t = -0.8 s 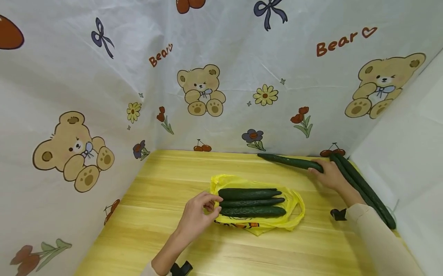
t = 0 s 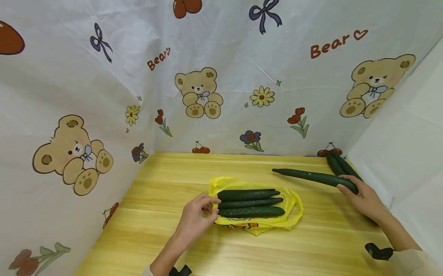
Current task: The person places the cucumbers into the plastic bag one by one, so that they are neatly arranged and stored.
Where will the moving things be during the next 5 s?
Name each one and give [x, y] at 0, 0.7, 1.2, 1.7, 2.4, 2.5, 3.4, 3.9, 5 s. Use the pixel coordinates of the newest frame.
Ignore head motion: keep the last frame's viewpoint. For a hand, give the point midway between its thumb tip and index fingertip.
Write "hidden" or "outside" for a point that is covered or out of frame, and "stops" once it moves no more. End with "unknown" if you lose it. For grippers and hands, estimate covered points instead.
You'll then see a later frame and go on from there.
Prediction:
dark green cucumber: [316, 177] [322, 191] [304, 204] [271, 203] [248, 204] [248, 205] [246, 211] [253, 220] [258, 224]
right hand: [343, 181] [355, 195] [335, 202] [295, 199] [267, 199] [267, 199] [263, 208] [267, 222] [297, 205]

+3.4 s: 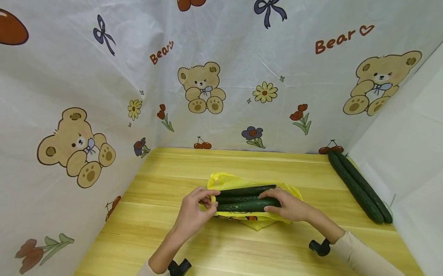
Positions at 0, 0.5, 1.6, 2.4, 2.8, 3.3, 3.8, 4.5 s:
dark green cucumber: [248, 206] [254, 216] [259, 219] stops
left hand: [222, 200] [221, 198] [225, 195] [225, 191] stops
right hand: [265, 204] [268, 217] [298, 201] [347, 199] [362, 199] [381, 197] [385, 199] [385, 197]

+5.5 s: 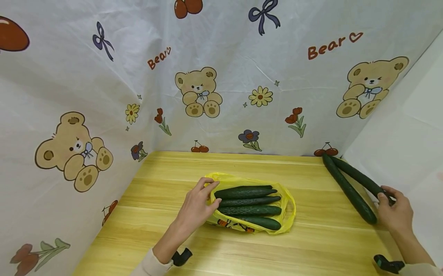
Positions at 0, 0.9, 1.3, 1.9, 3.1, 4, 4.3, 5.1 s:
dark green cucumber: [363, 180] [368, 177] [366, 176] [354, 180] [319, 188] [286, 193] [269, 194] [250, 197]
right hand: [388, 191] [399, 190] [398, 190] [389, 192] [356, 192] [314, 190] [301, 189] [267, 191]

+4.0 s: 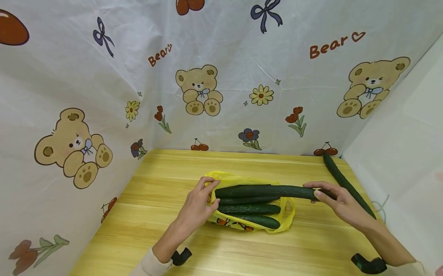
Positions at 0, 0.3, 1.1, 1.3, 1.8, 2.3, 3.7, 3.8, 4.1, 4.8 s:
dark green cucumber: [286, 192] [269, 193] [251, 196] [248, 196] [248, 199] stops
right hand: [315, 189] [301, 189] [267, 190] [260, 189] [260, 194] [258, 194] [332, 191] [343, 192] [357, 195] [363, 195]

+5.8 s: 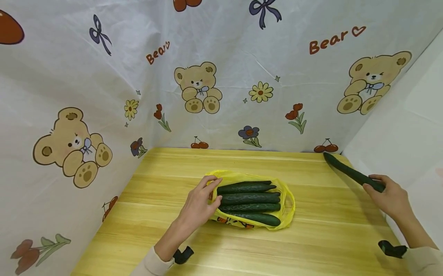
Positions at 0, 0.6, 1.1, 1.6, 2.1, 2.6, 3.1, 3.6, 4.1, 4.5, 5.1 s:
dark green cucumber: [358, 176] [360, 174] [362, 174] [355, 173] [343, 178] [323, 185] [295, 188] [275, 188] [254, 185] [248, 186] [246, 184]
right hand: [374, 181] [377, 177] [379, 178] [376, 178] [371, 183] [354, 188] [330, 189] [304, 185] [275, 182] [265, 182] [255, 180]

